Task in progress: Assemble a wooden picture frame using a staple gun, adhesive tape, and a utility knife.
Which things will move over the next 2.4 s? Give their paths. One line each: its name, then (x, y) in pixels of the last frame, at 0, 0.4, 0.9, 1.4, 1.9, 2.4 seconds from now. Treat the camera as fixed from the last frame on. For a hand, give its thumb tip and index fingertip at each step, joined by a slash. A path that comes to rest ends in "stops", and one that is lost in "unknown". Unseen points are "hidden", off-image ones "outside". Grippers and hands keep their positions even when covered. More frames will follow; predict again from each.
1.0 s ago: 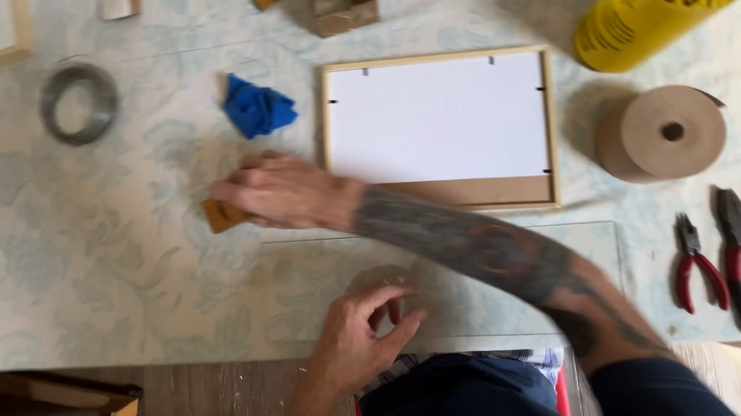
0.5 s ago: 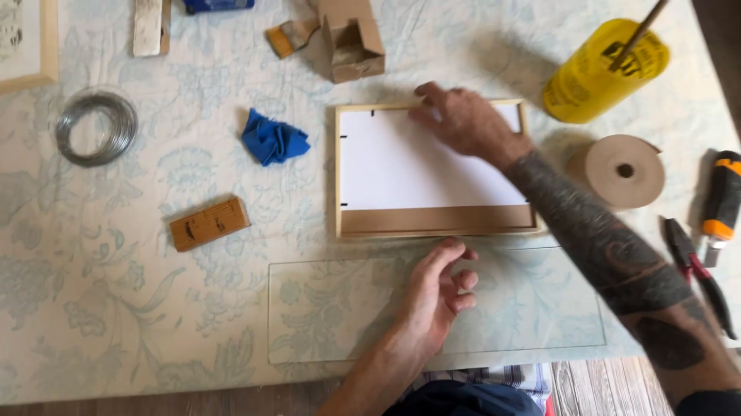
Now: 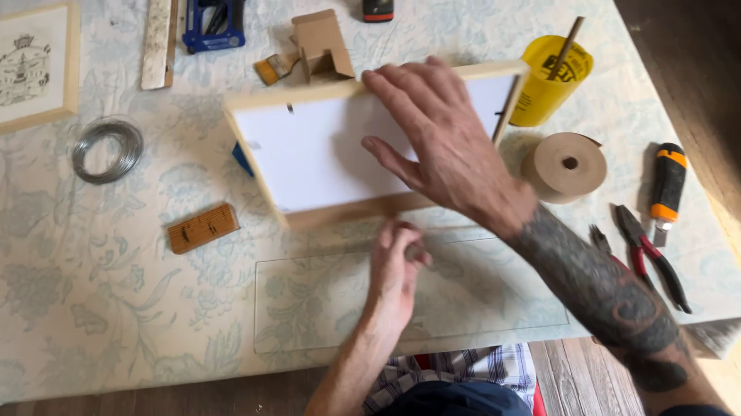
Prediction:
wooden picture frame with white backing: (376, 144) (402, 120) (405, 177) (398, 171) stops
roll of brown paper tape: (566, 166) (566, 166) (566, 166) (566, 166) (583, 145) (389, 191)
left hand: (416, 233)/(410, 224) (355, 81)/(351, 60) (382, 126)/(383, 120) (524, 178)/(520, 124) (607, 197)/(576, 98) (342, 196)/(355, 176)
right hand: (366, 139)/(371, 71) (478, 210)/(460, 180) (464, 220)/(426, 227) (576, 246)/(561, 235) (568, 234)/(613, 215) (392, 221)/(413, 175)

